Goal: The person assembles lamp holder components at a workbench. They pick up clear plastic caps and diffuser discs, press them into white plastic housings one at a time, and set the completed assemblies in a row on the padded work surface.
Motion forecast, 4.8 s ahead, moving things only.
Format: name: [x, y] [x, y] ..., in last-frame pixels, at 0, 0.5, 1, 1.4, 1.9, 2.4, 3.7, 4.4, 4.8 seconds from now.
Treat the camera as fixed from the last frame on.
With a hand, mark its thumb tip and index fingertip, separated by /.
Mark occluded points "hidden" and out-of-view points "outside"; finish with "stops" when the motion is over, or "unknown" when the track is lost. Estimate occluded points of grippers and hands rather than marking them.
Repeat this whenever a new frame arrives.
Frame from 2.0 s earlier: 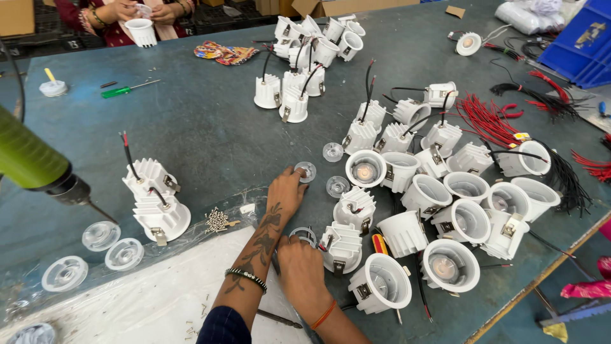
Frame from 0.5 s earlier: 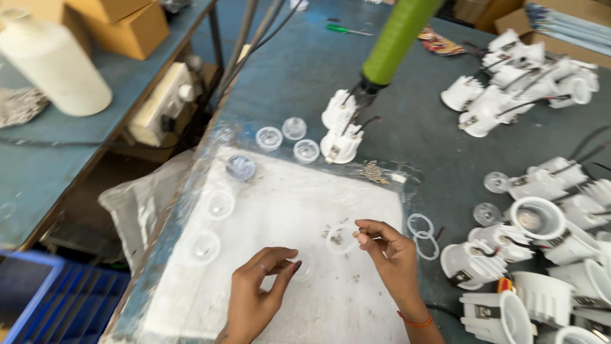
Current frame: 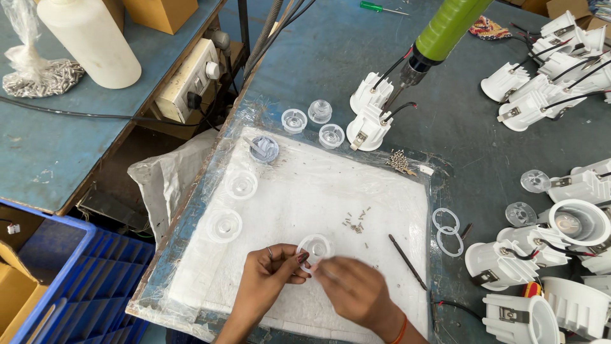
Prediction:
translucent plastic ring: [314, 251] [322, 251] [325, 246] [321, 250] [321, 253] [320, 251] [319, 254] stops
left hand: [299, 256]/[307, 256] [305, 257]/[310, 250] [308, 257]/[308, 254] [302, 256]/[303, 257] [307, 259]/[301, 265] [307, 256]/[300, 264] [303, 246]/[296, 250] [305, 249]/[297, 251] [306, 251]/[301, 255]
right hand: [319, 277]/[317, 269] [335, 254]/[333, 243] [339, 243]/[337, 229] [336, 247]/[334, 237] [335, 247]/[334, 239] [333, 245]/[332, 237] [335, 247]/[331, 239] stops

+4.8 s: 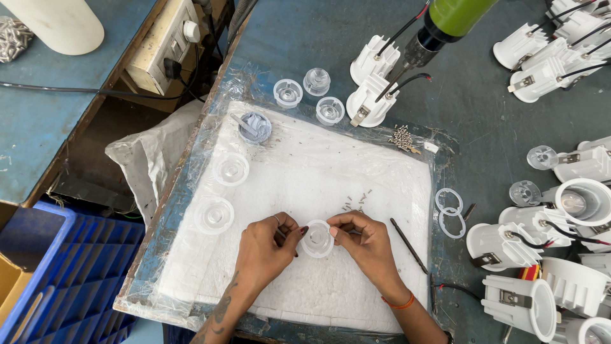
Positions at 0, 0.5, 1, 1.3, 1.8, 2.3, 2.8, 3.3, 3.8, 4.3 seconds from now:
clear plastic lens cup: [317, 239] [318, 241] [316, 233] [318, 236] [318, 239] [324, 241] [335, 248] [337, 247] [333, 248] [328, 253]
translucent plastic ring: [317, 238] [318, 241] [316, 233] [318, 236] [318, 238] [325, 245] [337, 253] [339, 251] [335, 253] [330, 257]
left hand: [302, 232]/[297, 236] [302, 234]/[296, 240] [295, 226]/[295, 227] [297, 235]/[299, 228] [300, 243]/[302, 225] [313, 259]/[312, 231] [324, 266]/[320, 238] [328, 267]/[321, 236] [325, 268]/[320, 239] [320, 269]/[315, 243]
right hand: [330, 231]/[327, 223] [330, 234]/[327, 228] [326, 233]/[324, 220] [328, 233]/[325, 219] [330, 236]/[329, 219] [333, 247]/[335, 225] [341, 249]/[344, 229] [341, 250]/[345, 229] [338, 252]/[342, 231] [341, 265]/[339, 235]

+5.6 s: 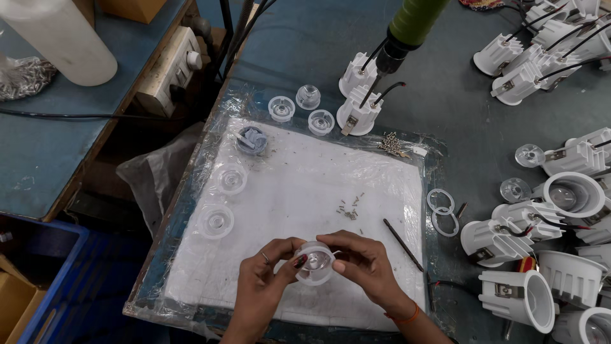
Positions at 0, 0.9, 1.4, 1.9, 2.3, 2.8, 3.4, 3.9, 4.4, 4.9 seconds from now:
clear plastic lens cup: [314, 263] [319, 263] [322, 264] [318, 253] stops
translucent plastic ring: [314, 264] [319, 264] [322, 265] [319, 253] [323, 254] [322, 254] [326, 255] [323, 254] stops
left hand: [300, 260]/[306, 246] [305, 262]/[310, 246] [310, 267]/[312, 249] [305, 257]/[305, 240] [308, 259]/[309, 243] [309, 260]/[307, 239] [314, 264]/[312, 241] [308, 261]/[308, 239] stops
right hand: [335, 263]/[322, 241] [339, 256]/[327, 241] [338, 254]/[331, 242] [325, 272]/[317, 231] [323, 268]/[319, 231] [326, 272]/[318, 231] [322, 271]/[318, 233] [322, 270]/[317, 232] [330, 268]/[318, 239] [336, 261]/[326, 240]

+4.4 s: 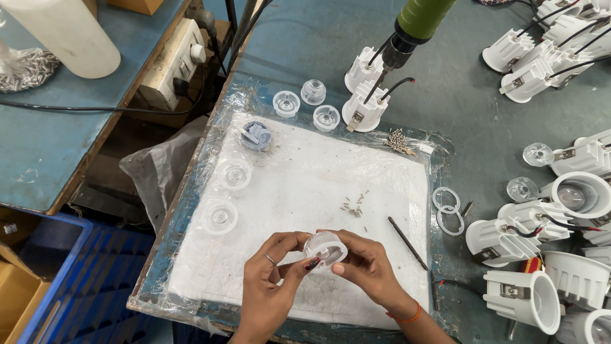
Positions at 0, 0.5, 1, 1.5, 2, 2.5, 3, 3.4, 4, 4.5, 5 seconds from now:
clear plastic lens cup: [324, 249] [324, 252] [326, 257] [327, 258] [323, 254] [321, 256] [316, 257] [314, 258] [319, 244] [325, 242] [319, 250]
translucent plastic ring: [327, 251] [325, 254] [328, 259] [330, 260] [325, 259] [321, 257] [316, 257] [314, 258] [319, 244] [325, 242] [322, 249]
left hand: [312, 259]/[312, 237] [311, 256]/[312, 237] [318, 260]/[319, 239] [321, 268]/[320, 242] [314, 263]/[316, 242] [313, 260]/[313, 231] [303, 252]/[308, 232] [300, 250]/[307, 231] [312, 262]/[309, 238] [318, 265]/[313, 240] [332, 269]/[306, 220]
right hand: [335, 265]/[322, 236] [341, 259]/[330, 237] [349, 255]/[334, 235] [348, 256]/[335, 240] [340, 261]/[331, 241] [339, 256]/[329, 237] [332, 260]/[326, 237] [331, 262]/[324, 238] [337, 250]/[329, 228] [346, 244]/[331, 225] [339, 242]/[322, 232]

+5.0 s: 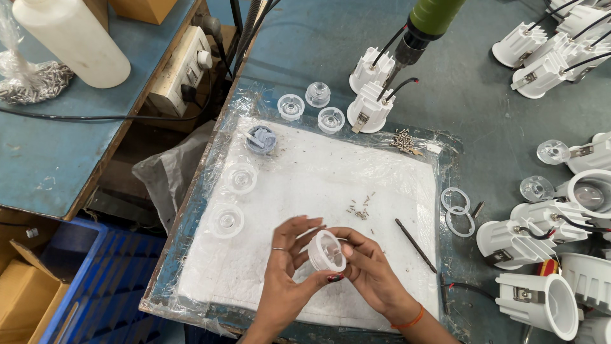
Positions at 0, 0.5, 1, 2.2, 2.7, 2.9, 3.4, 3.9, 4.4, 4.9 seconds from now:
clear plastic lens cup: [326, 252] [319, 253] [297, 241] hidden hidden hidden hidden hidden [219, 271] [219, 271]
translucent plastic ring: [328, 251] [320, 249] [297, 241] hidden hidden hidden hidden hidden [219, 271] [219, 271]
clear plastic lens cup: [536, 189] [536, 189] [536, 189] [536, 189] [536, 189] [536, 189] [528, 175] [315, 244] [305, 264] [322, 267]
translucent plastic ring: [455, 200] [455, 200] [455, 200] [452, 199] hidden hidden hidden [453, 193] [446, 186] [324, 263]
left hand: [338, 272]/[313, 223] [331, 267]/[311, 237] [315, 255]/[292, 230] [280, 232]/[278, 221] [461, 192]/[470, 186] [495, 189]/[511, 172] [512, 191]/[531, 163] [307, 268]/[313, 227] [310, 273]/[310, 241] [305, 267]/[307, 261]
right hand: [346, 244]/[329, 234] [347, 241]/[328, 244] [350, 236]/[334, 232] [435, 205]/[440, 201] [412, 200]/[426, 190] [405, 201]/[415, 191] [407, 203]/[415, 193] [447, 203]/[447, 186] [460, 188]/[461, 178] [338, 247]/[330, 239]

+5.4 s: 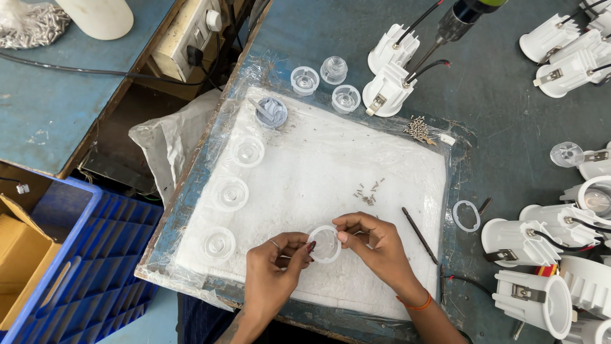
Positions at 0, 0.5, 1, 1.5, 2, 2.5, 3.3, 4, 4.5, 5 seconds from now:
left hand: [306, 248]/[308, 240] [314, 254]/[313, 249] [312, 253]/[305, 262] [308, 252]/[300, 263] [305, 246]/[297, 254] [305, 248]/[297, 257] [299, 242]/[298, 239] [304, 251]/[302, 234] [309, 258]/[309, 240] [314, 267]/[312, 239]
right hand: [339, 236]/[334, 224] [339, 238]/[334, 223] [333, 241]/[329, 227] [331, 242]/[329, 229] [331, 243]/[328, 230] [331, 244]/[329, 231] [334, 237]/[327, 227] [326, 243]/[323, 227] [322, 247]/[322, 237] [324, 253]/[329, 247]

